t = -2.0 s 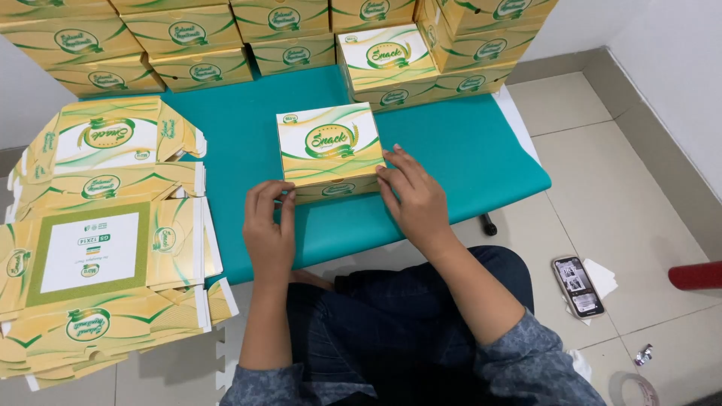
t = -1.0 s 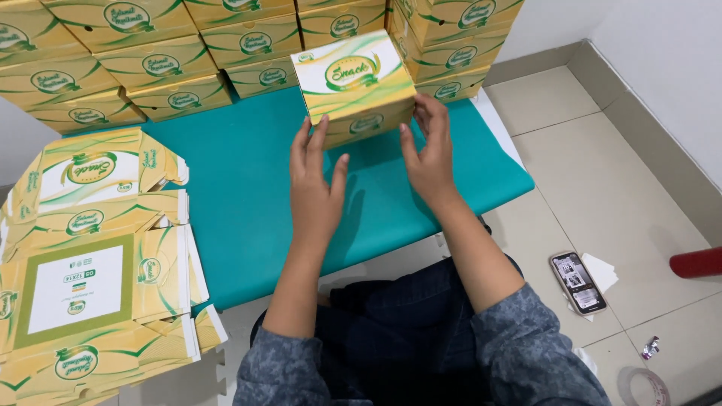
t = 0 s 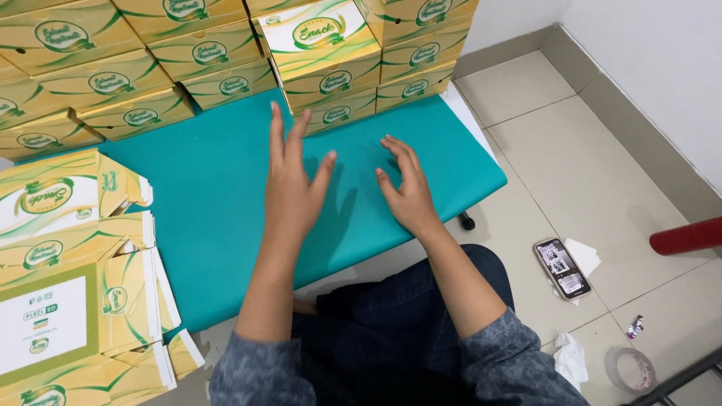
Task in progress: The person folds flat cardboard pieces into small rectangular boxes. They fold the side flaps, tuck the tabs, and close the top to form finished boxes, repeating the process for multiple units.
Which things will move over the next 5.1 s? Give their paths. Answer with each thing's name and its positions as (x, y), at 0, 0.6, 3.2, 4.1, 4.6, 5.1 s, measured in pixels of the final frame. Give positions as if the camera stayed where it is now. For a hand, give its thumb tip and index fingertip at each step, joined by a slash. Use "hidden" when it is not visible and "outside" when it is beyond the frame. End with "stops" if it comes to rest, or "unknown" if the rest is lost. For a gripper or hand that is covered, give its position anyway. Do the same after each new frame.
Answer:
flat cardboard box blank: (51, 288) (51, 288) hidden (241, 219) (241, 221) (251, 198)
left hand: (332, 155)/(308, 113) (193, 348)/(125, 310) unknown
right hand: (378, 170)/(381, 141) (371, 171)/(375, 145) (182, 327)/(149, 298) (310, 184)/(316, 135) (302, 272)/(285, 256) (279, 280)/(266, 247)

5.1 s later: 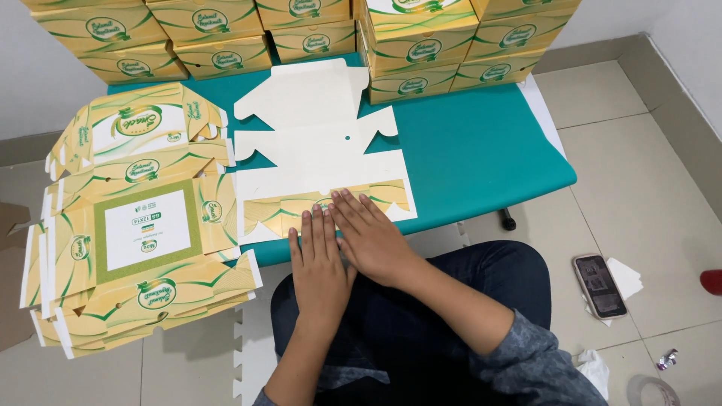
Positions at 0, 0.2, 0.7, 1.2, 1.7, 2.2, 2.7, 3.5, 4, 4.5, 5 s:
flat cardboard box blank: (318, 156) (319, 153) (316, 155) (317, 152) (331, 170) (327, 158) (334, 157) (341, 177) stops
left hand: (358, 253)/(328, 212) (356, 255)/(329, 210) (344, 256)/(315, 212) (320, 260)/(281, 216) (349, 272)/(302, 226) (354, 217)/(320, 172) (365, 221)/(335, 182) (363, 249)/(337, 201) (349, 235)/(335, 200) (338, 265)/(318, 216) (338, 264)/(315, 217)
right hand: (337, 237)/(329, 204) (353, 238)/(360, 198) (345, 242)/(339, 206) (351, 228)/(344, 196) (381, 227)/(383, 219) (362, 156)/(362, 142) (347, 138)/(352, 118) (377, 214)/(392, 177) (347, 234)/(338, 197) (374, 240)/(385, 195) (358, 181)/(366, 149)

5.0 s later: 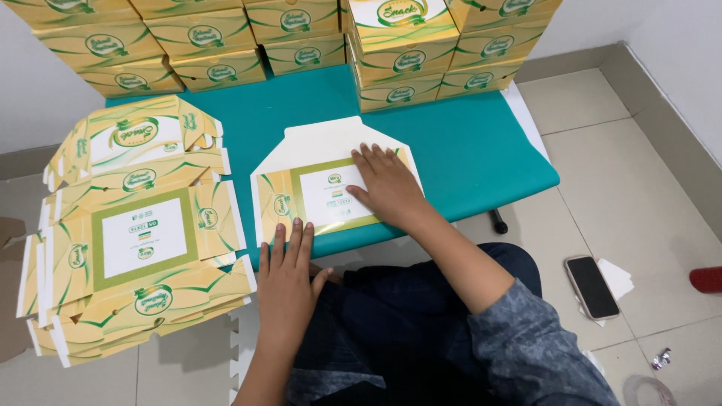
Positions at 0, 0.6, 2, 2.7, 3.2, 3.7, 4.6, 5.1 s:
flat cardboard box blank: (334, 182) (360, 226) (353, 178) (350, 183) (350, 183) (347, 171) (419, 181) (426, 181)
left hand: (332, 270)/(309, 224) (366, 320)/(370, 300) (354, 224)/(346, 193) (358, 261)/(333, 213) (364, 259)/(342, 212) (364, 265)/(346, 213) (373, 270)/(318, 237) (365, 229)/(306, 196)
right hand: (350, 188)/(357, 157) (365, 242)/(383, 208) (367, 222)/(358, 191) (363, 252)/(345, 218) (416, 218)/(432, 191) (417, 164)/(412, 154) (382, 259)/(363, 228) (371, 255)/(356, 222)

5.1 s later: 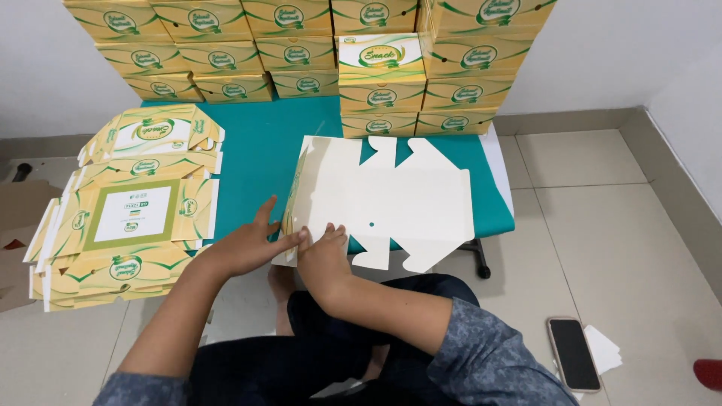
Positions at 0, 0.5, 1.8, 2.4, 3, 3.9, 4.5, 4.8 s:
flat cardboard box blank: (378, 203) (375, 205) (358, 198) stops
left hand: (305, 233)/(271, 200) (287, 213)/(280, 199) (257, 240)/(245, 229) (278, 274)/(269, 237) (281, 284)/(270, 235) (299, 271)/(282, 233) (290, 273)/(281, 232) (307, 280)/(284, 237)
right hand: (317, 260)/(311, 229) (323, 263)/(311, 232) (323, 276)/(328, 244) (281, 265)/(271, 233) (303, 282)/(290, 239) (312, 265)/(311, 227) (291, 274)/(276, 238) (338, 265)/(344, 219)

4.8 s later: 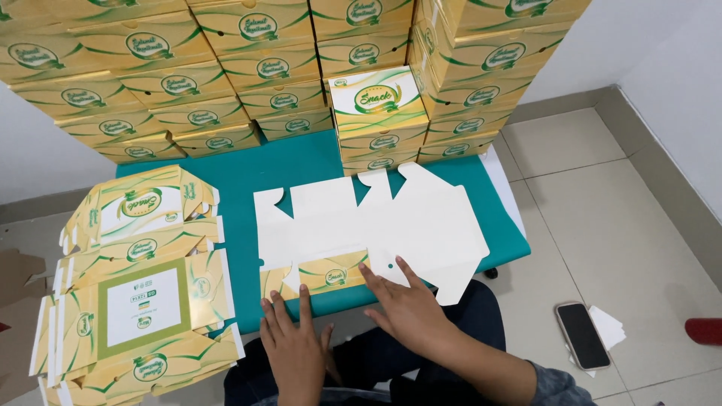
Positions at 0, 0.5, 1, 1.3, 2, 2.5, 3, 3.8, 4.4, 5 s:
flat cardboard box blank: (370, 236) (370, 233) (367, 232) (366, 231) (369, 232) (367, 231) (361, 231) (356, 233) (322, 254) (301, 235)
left hand: (332, 326)/(301, 288) (385, 325)/(367, 278) (390, 309)/(377, 273) (389, 307)/(376, 272) (392, 308)/(377, 275) (403, 307)/(390, 269) (421, 309)/(398, 266) (419, 304)/(412, 263) (351, 335)/(345, 304) (315, 338)/(314, 330)
right hand: (367, 314)/(365, 265) (387, 264)/(383, 230) (395, 305)/(389, 267) (388, 309)/(380, 273) (395, 318)/(385, 276) (431, 321)/(403, 271) (433, 258)/(437, 219) (467, 263)/(461, 242) (431, 283)/(426, 277) (368, 316)/(343, 299)

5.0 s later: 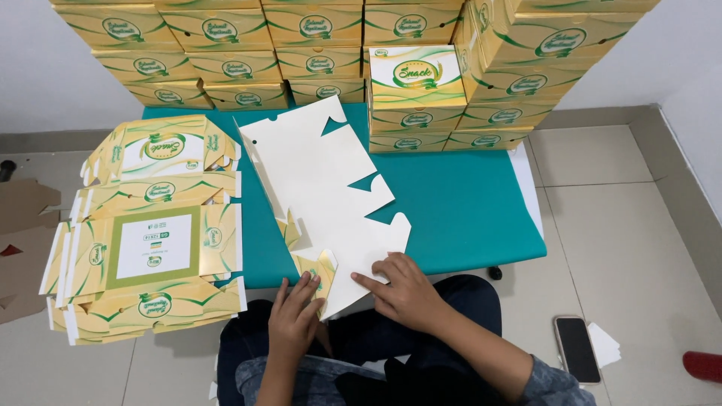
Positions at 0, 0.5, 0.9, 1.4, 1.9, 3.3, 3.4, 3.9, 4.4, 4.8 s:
flat cardboard box blank: (322, 205) (317, 203) (320, 202) (318, 220) (301, 302) (373, 221) (372, 219) (371, 220) (371, 218) (374, 214)
left hand: (320, 308)/(321, 300) (333, 315)/(329, 300) (326, 312)/(334, 295) (302, 337)/(304, 326) (175, 389)/(179, 395) (289, 266)/(276, 248) (289, 260)/(273, 250) (281, 259)/(272, 254) (275, 272)/(266, 257) (272, 271)/(268, 258)
right hand: (377, 295)/(355, 274) (344, 295)/(329, 261) (374, 285)/(358, 253) (414, 288)/(375, 256) (371, 319)/(346, 296) (393, 288)/(391, 250) (388, 290)/(391, 250) (383, 294)/(391, 250) (311, 287)/(296, 250) (311, 291)/(294, 265)

